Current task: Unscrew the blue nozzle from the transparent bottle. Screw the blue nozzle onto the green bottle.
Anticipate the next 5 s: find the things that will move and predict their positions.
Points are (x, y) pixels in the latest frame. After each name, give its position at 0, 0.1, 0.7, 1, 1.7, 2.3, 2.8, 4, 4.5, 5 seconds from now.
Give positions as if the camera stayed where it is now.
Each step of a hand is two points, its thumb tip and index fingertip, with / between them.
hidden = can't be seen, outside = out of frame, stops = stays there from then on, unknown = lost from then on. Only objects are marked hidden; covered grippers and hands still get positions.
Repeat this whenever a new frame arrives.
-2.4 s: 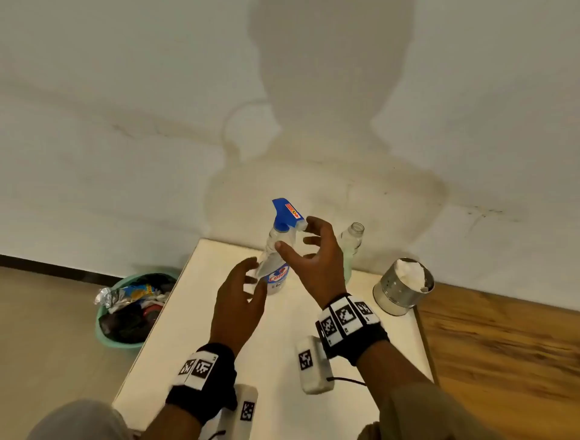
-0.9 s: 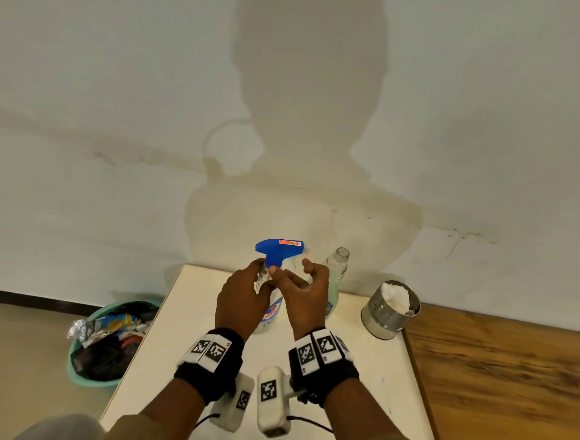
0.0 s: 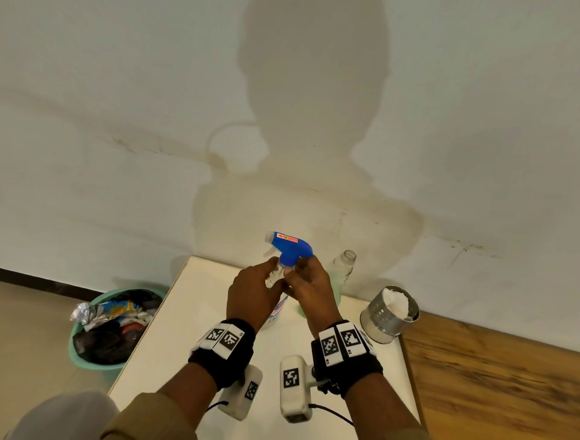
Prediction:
blue spray nozzle: (292, 248) (292, 248) (298, 249) (308, 221) (395, 155) (498, 164) (454, 197) (351, 294) (361, 303) (359, 301)
green liquid bottle: (337, 284) (337, 284) (337, 284) (337, 284) (337, 284) (337, 284) (341, 278) (339, 349) stops
left hand: (286, 272)/(280, 259) (287, 272)/(281, 259) (292, 275)/(285, 265) (291, 280)/(282, 258) (299, 275)/(274, 235) (363, 303)/(346, 264) (355, 275)/(335, 255) (353, 320)/(341, 302) (360, 333)/(355, 315) (353, 333)/(344, 312)
right hand: (284, 267)/(291, 252) (282, 266)/(295, 252) (285, 262)/(295, 249) (303, 237)/(302, 225) (376, 178)/(373, 169) (478, 179)/(476, 172) (440, 211)/(440, 202) (346, 309)/(357, 290) (355, 320)/(363, 306) (351, 320)/(361, 301)

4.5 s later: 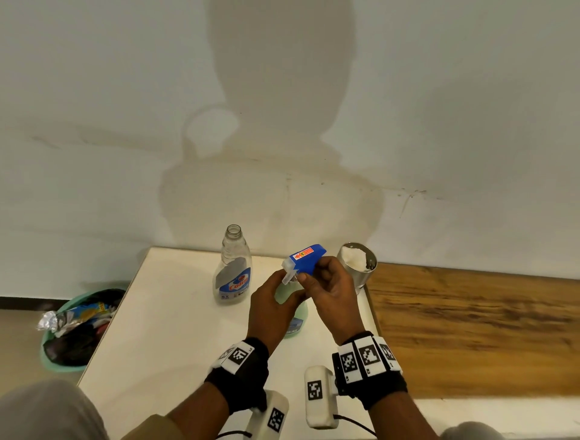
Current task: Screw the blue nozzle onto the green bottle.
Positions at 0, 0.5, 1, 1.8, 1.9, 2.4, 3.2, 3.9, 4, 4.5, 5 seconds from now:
left hand: (307, 287)/(300, 272) (302, 289)/(295, 272) (302, 289)/(296, 273) (301, 292)/(296, 273) (301, 292)/(299, 275) (301, 293)/(298, 275) (303, 297)/(302, 281) (301, 296)/(299, 279) (301, 297)/(298, 279) (302, 295)/(294, 279) (305, 299)/(299, 281)

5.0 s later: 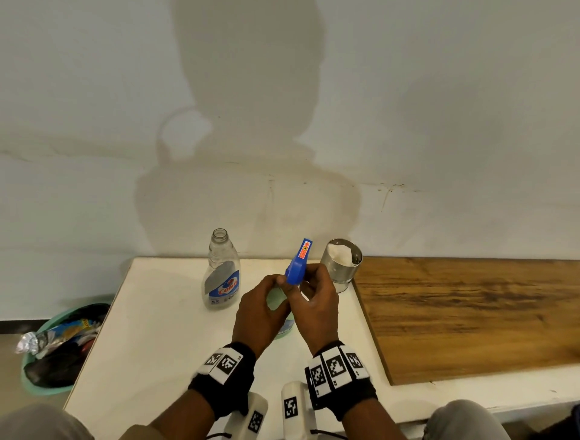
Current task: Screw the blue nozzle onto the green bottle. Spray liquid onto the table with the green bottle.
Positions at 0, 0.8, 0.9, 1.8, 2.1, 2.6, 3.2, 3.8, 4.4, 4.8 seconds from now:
blue spray nozzle: (299, 262) (290, 256) (285, 257) (318, 269) (343, 306) (328, 330) (328, 341) stops
green liquid bottle: (281, 308) (275, 304) (273, 305) (301, 328) (324, 390) (329, 412) (327, 424) stops
left hand: (295, 296)/(288, 280) (290, 303)/(280, 287) (295, 308)/(283, 289) (319, 322)/(302, 311) (300, 358)/(297, 317) (268, 308)/(263, 303) (263, 310)/(257, 305) stops
right hand: (282, 278)/(297, 267) (276, 273)/(286, 259) (275, 276)/(281, 258) (292, 276)/(302, 261) (316, 306)/(313, 313) (310, 335)/(311, 348) (312, 347)/(316, 364) (314, 345)/(317, 359) (314, 349)/(318, 362) (314, 352)/(316, 365)

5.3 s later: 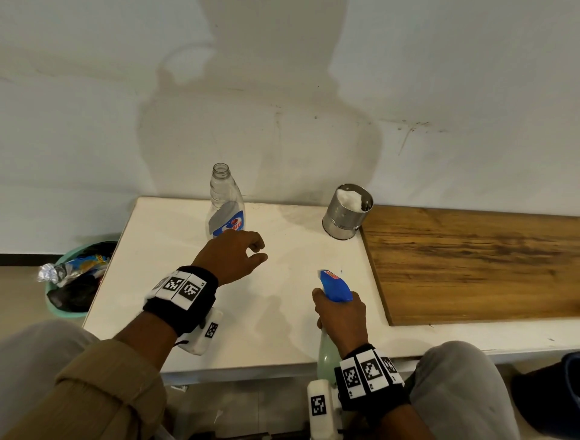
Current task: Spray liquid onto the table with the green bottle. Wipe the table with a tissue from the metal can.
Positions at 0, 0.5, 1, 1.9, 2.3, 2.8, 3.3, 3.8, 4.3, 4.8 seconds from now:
blue spray nozzle: (335, 286) (330, 289) (334, 287) (359, 266) (361, 147) (324, 133) stops
green liquid bottle: (328, 357) (329, 359) (329, 357) (344, 337) (318, 215) (299, 186) (304, 185) stops
left hand: (267, 254)/(262, 247) (267, 255)/(261, 248) (267, 254)/(263, 249) (266, 257)/(261, 249) (264, 262)/(261, 250) (253, 264)/(252, 253) (269, 256)/(270, 249) (281, 238)/(284, 236) (270, 230)/(271, 231) (275, 235)/(274, 234)
right hand: (318, 291)/(323, 304) (313, 291)/(318, 304) (316, 291)/(321, 303) (330, 267)/(332, 273) (336, 137)/(341, 153) (304, 133)/(321, 130) (327, 156)/(343, 142) (347, 197)/(350, 192) (351, 190)/(352, 192) (371, 166)/(374, 168)

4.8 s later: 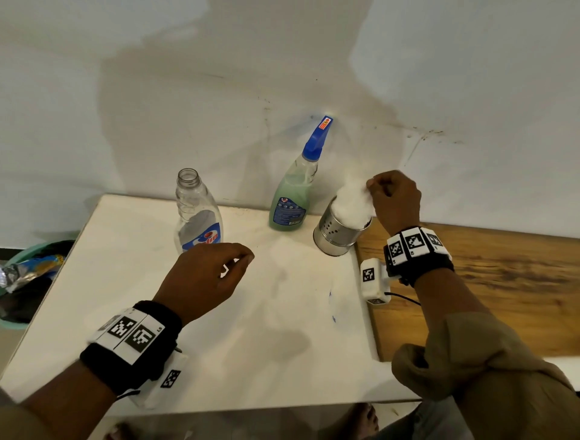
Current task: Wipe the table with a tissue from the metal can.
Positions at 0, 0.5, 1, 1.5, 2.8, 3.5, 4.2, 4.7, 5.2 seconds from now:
white tissue: (353, 203) (361, 196) (366, 188) (367, 190) (282, 253) (268, 264) (289, 248) (219, 289) (304, 261)
left hand: (251, 259)/(253, 257) (265, 272)/(267, 267) (291, 264)/(294, 259) (376, 235)/(362, 214) (261, 246)/(271, 233) (247, 261)/(252, 245) (195, 338)/(201, 276) (192, 342)/(196, 271) (191, 342)/(196, 271)
right hand: (374, 179)/(376, 180) (400, 170)/(395, 162) (390, 165)/(394, 150) (386, 179)/(387, 163) (338, 219)/(327, 207) (274, 264)/(275, 256) (267, 276)/(288, 249) (192, 340)/(216, 294) (267, 280)/(302, 262)

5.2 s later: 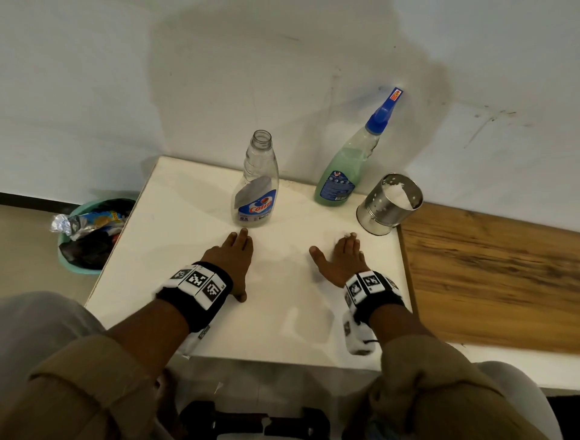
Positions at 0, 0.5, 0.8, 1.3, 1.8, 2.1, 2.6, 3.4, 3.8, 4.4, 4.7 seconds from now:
white tissue: (349, 236) (260, 253) (313, 261) (263, 265) (310, 221) (297, 210) (276, 263) (264, 263) (312, 206) (253, 292) (376, 263)
left hand: (243, 299)/(247, 236) (239, 300)/(247, 235) (231, 301)/(247, 236) (232, 300)/(247, 235) (227, 303)/(248, 235) (227, 303)/(249, 234) (215, 311)/(238, 239) (217, 306)/(242, 233) (218, 306)/(243, 234) (214, 306)/(237, 233) (222, 304)/(240, 233)
right hand: (313, 251)/(345, 237) (242, 295)/(257, 257) (303, 298)/(311, 266) (247, 315)/(266, 274) (298, 253)/(307, 223) (285, 244)/(296, 212) (274, 313)/(276, 270) (274, 311)/(267, 273) (292, 238)/(305, 212) (260, 350)/(256, 302) (345, 282)/(371, 265)

